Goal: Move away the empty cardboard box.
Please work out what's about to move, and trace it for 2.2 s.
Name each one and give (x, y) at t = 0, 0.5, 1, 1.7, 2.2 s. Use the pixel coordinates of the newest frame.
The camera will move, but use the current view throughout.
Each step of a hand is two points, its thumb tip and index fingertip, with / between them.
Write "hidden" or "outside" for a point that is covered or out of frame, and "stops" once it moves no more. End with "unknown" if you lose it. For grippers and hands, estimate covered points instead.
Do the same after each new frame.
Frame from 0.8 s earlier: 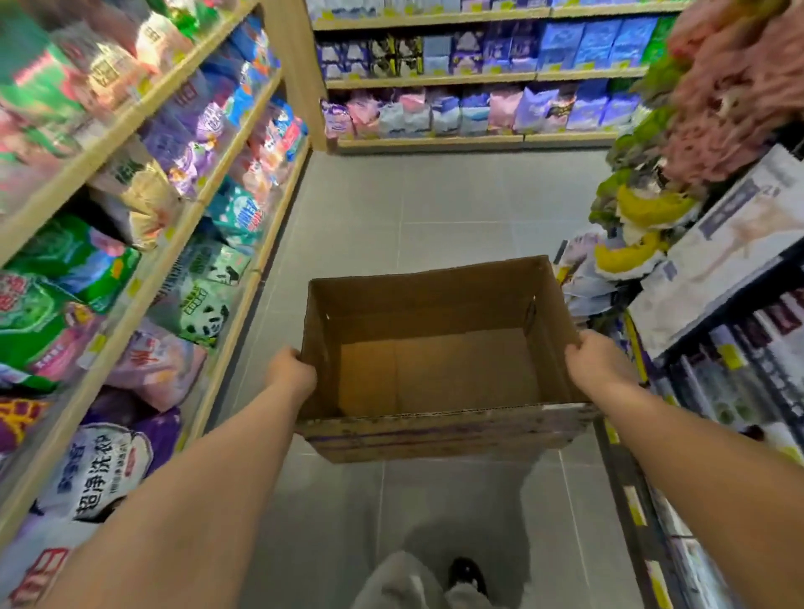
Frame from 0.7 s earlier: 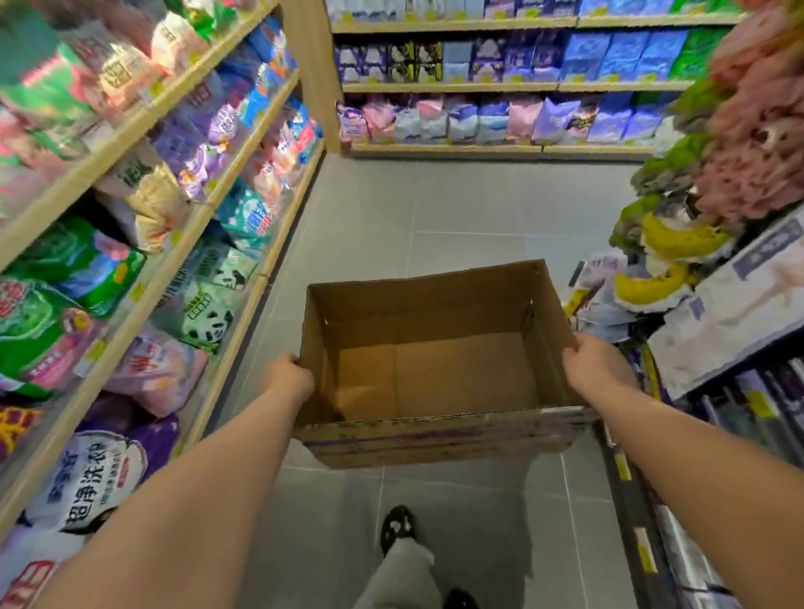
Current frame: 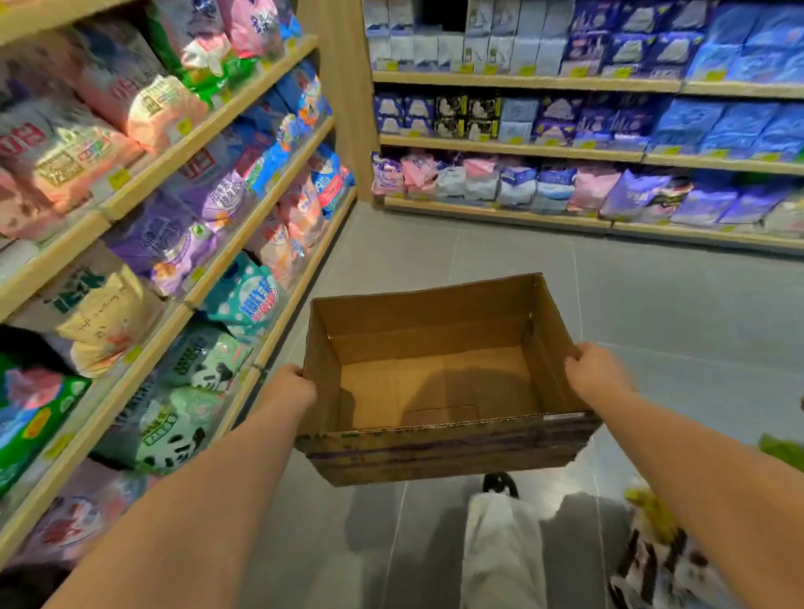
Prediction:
empty brown cardboard box: (440, 379) (447, 222) (394, 155) (373, 158) (365, 215)
left hand: (303, 384)/(303, 372) (357, 242)/(352, 244) (327, 175)/(321, 180) (351, 187)/(346, 195) (354, 242)/(349, 247)
right hand: (573, 354)/(575, 354) (527, 187)/(527, 195) (452, 126)/(453, 133) (397, 130)/(397, 135) (385, 192)/(384, 195)

